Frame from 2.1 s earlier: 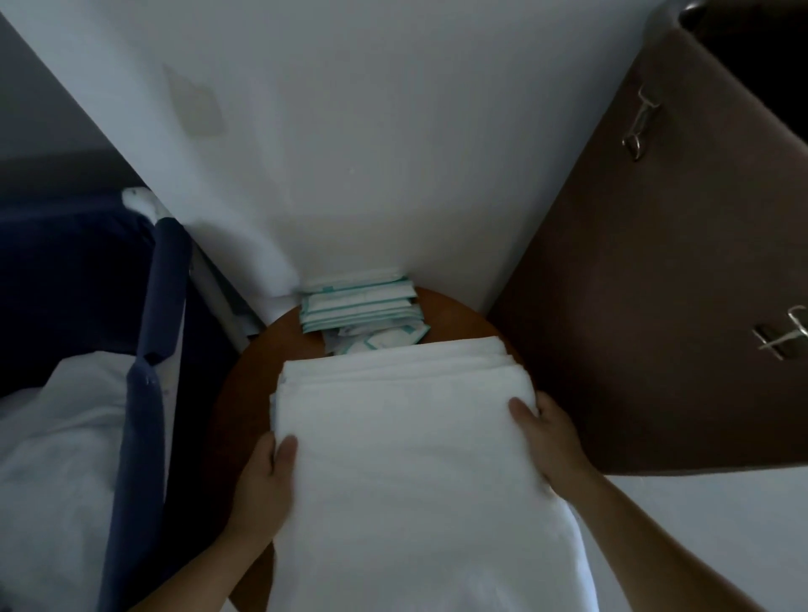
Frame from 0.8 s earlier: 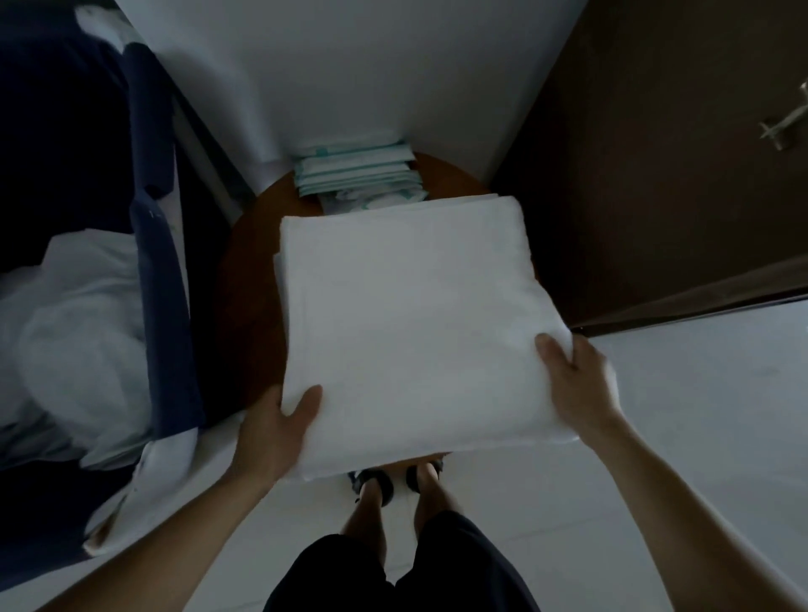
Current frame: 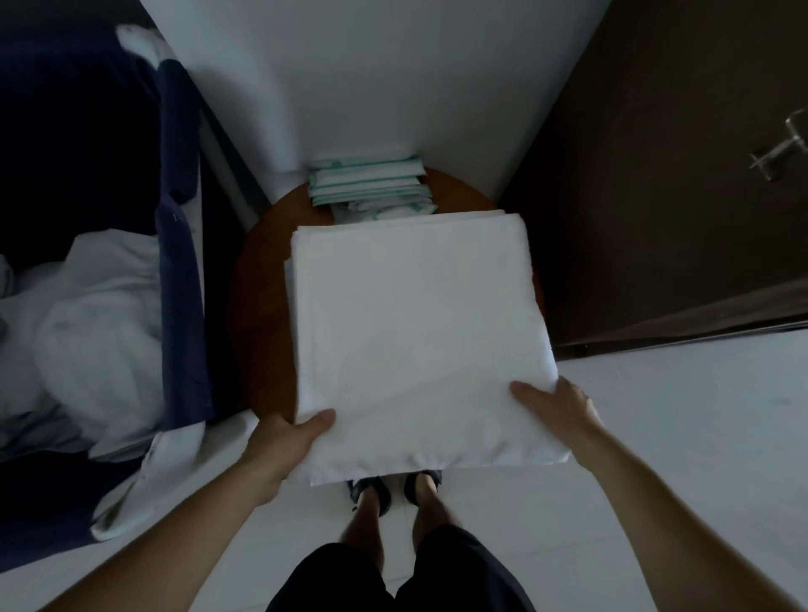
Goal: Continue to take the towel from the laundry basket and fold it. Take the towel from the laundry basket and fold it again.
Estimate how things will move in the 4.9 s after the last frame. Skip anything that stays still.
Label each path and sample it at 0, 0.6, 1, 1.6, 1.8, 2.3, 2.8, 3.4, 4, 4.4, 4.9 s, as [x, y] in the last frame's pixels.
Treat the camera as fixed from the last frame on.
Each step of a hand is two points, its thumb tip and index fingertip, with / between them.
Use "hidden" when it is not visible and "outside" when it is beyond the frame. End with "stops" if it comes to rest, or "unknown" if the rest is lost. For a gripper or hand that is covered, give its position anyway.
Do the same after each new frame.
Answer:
white towel: [420, 344] [431, 247] [416, 325] [253, 335] stops
white towel: [101, 353] [101, 353] [101, 353] [101, 353] [101, 353] [101, 353] [101, 353] [101, 353] [101, 353] [42, 358] outside
left hand: [331, 413]/[313, 420] [264, 303]/[290, 273] [323, 398]/[324, 390] [368, 390]/[346, 339] [384, 393]/[366, 348] [345, 370]/[328, 320] outside outside [19, 352]/outside outside outside
right hand: [513, 384]/[535, 390] [556, 277]/[585, 223] [519, 356]/[532, 358] [449, 358]/[459, 310] [440, 381]/[444, 336] [421, 361]/[425, 312] [43, 358]/[53, 275] [54, 372]/[68, 297] [131, 382]/[134, 319] [64, 331]/[69, 324] unknown

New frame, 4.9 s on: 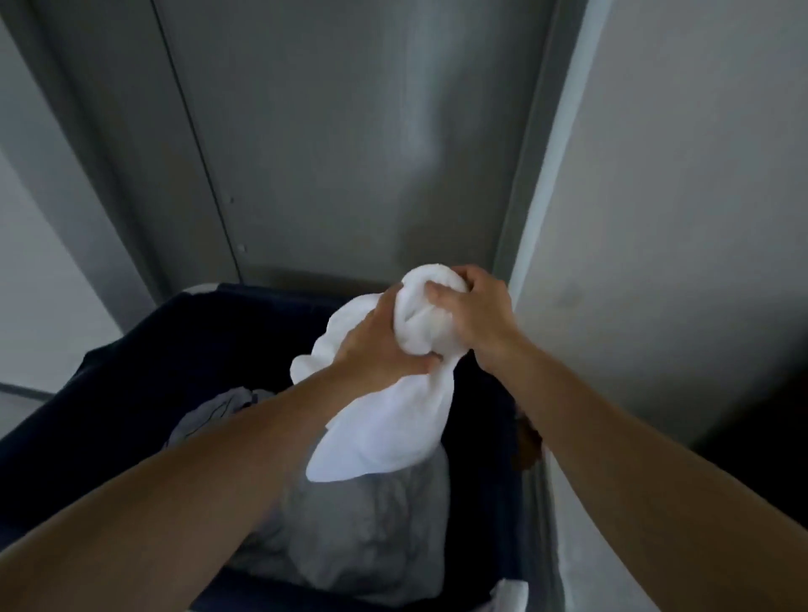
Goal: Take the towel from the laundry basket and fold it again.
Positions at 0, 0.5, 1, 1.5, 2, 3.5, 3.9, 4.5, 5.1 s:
white towel: [385, 391] [759, 373] outside outside outside outside outside outside outside
left hand: [443, 363]/[415, 294] [755, 214]/[752, 171] outside outside outside outside outside outside outside
right hand: [427, 280]/[437, 274] [791, 328]/outside outside outside outside outside outside outside outside

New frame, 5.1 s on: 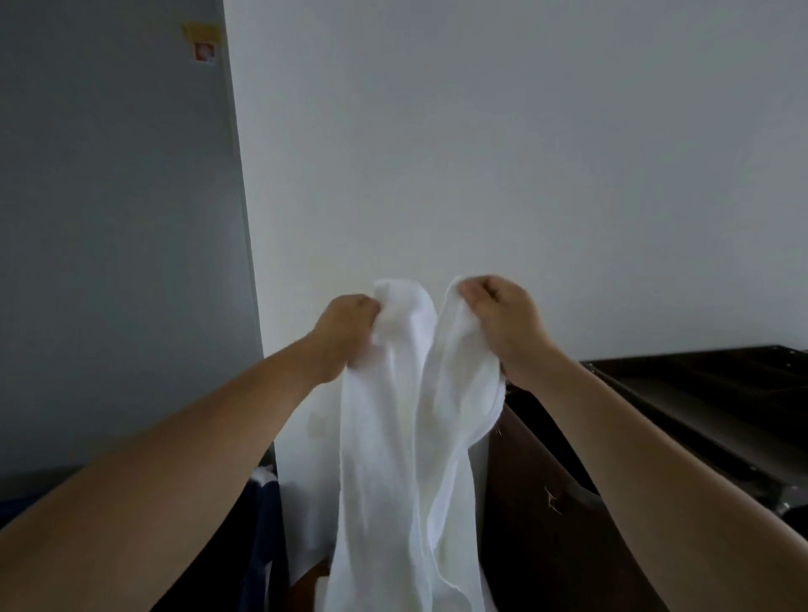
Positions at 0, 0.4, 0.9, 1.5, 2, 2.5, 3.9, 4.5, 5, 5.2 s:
white towel: [410, 467] [433, 436] [434, 524] [402, 558] [416, 570] [389, 520] [408, 502] [429, 510] [436, 545] [436, 544]
left hand: [371, 312]/[373, 323] [317, 232]/[328, 242] [303, 313]/[306, 320] [376, 407]/[391, 413] [397, 421]/[401, 439] [386, 352]/[381, 372] [338, 280]/[331, 303] [335, 319]/[328, 306] [423, 411]/[445, 408] [435, 406]/[439, 409]
right hand: [456, 283]/[450, 303] [530, 194]/[517, 208] unknown

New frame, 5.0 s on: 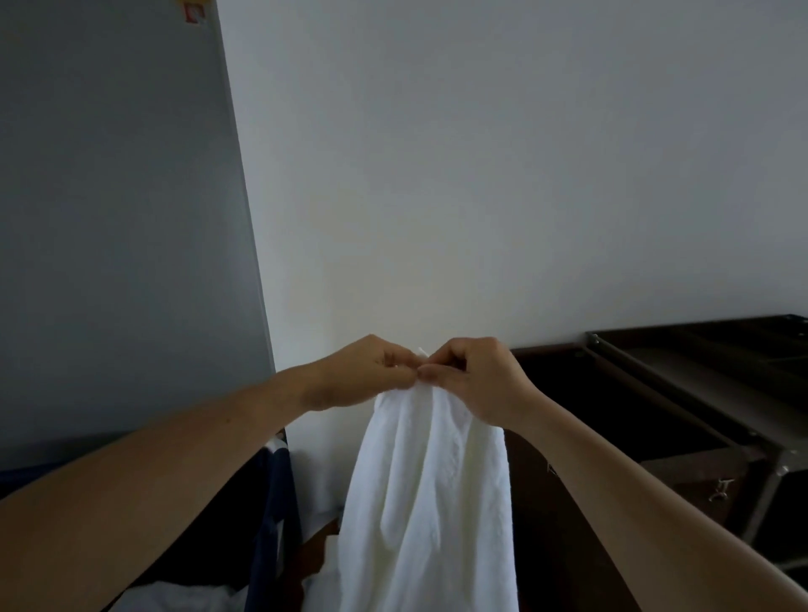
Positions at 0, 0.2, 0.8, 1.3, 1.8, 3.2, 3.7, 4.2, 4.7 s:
white towel: [429, 498] [429, 498] [395, 457] [400, 464] [390, 464] [399, 508] [408, 522] [407, 531] [404, 426]
left hand: [418, 374]/[440, 372] [430, 370]/[435, 373] [334, 286]/[329, 307] [330, 286]/[328, 304] [329, 289]/[329, 304] [359, 352]/[361, 325] [426, 377]/[424, 382] [432, 411]/[421, 400] [389, 259]/[397, 253]
right hand: [413, 370]/[423, 374] [421, 367]/[429, 368] [528, 432]/[522, 427] [537, 434]/[520, 420] [507, 472]/[524, 486] [497, 416]/[500, 425] [438, 386]/[439, 392] [445, 407]/[424, 410] [432, 369]/[426, 329]

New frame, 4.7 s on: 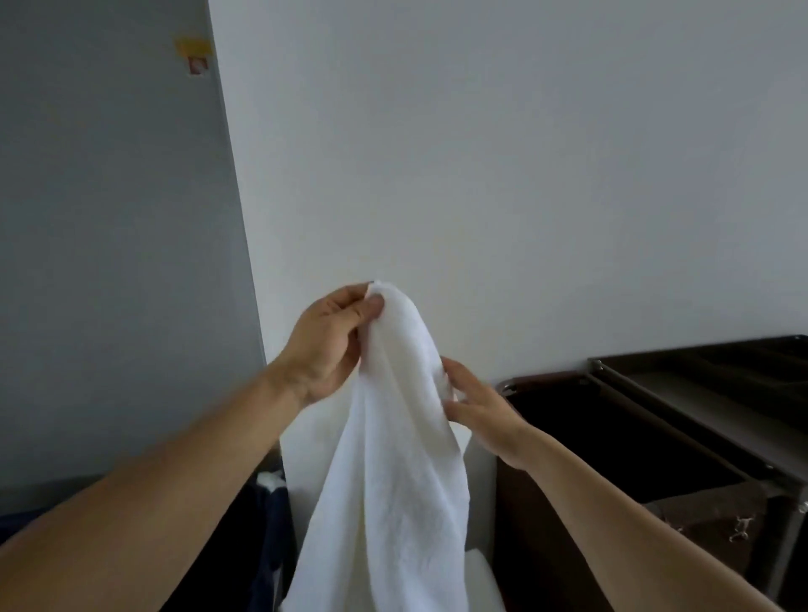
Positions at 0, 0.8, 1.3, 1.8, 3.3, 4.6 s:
white towel: [398, 473] [391, 455] [352, 434] [358, 456] [396, 468] [424, 464]
left hand: [379, 300]/[388, 294] [330, 265]/[334, 256] [255, 268]/[262, 264] [320, 256]/[321, 250] [280, 317]/[284, 328] [302, 297]/[304, 304]
right hand: [426, 410]/[420, 367] [509, 451]/[509, 446] [492, 305]/[497, 300] [428, 456]/[442, 428] [496, 325]/[505, 324] [509, 291]/[518, 295]

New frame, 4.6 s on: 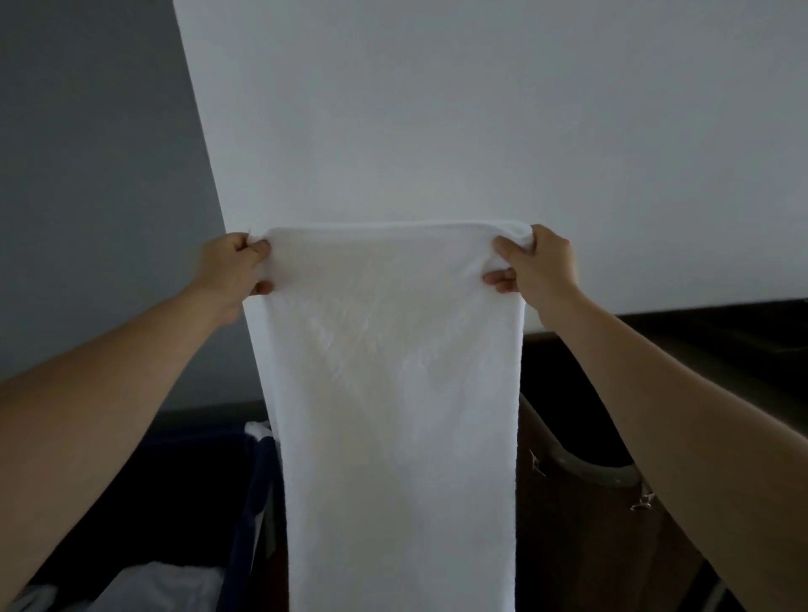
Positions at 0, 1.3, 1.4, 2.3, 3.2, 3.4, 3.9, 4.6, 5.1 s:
white towel: [395, 423] [369, 610] [380, 608] [382, 550] outside outside outside outside outside
left hand: [267, 243]/[269, 251] [249, 529]/[261, 527] [264, 536]/[273, 534] [279, 478]/[285, 474] [284, 548]/[288, 543] [299, 520]/[302, 519] [313, 569]/[313, 578] [319, 569]/[303, 573] outside
right hand: [497, 241]/[506, 245] [493, 495]/[502, 500] [488, 504]/[493, 508] [470, 465]/[466, 463] [479, 535]/[481, 530] [466, 504]/[469, 503] [464, 559]/[471, 569] [472, 559]/[483, 563] outside

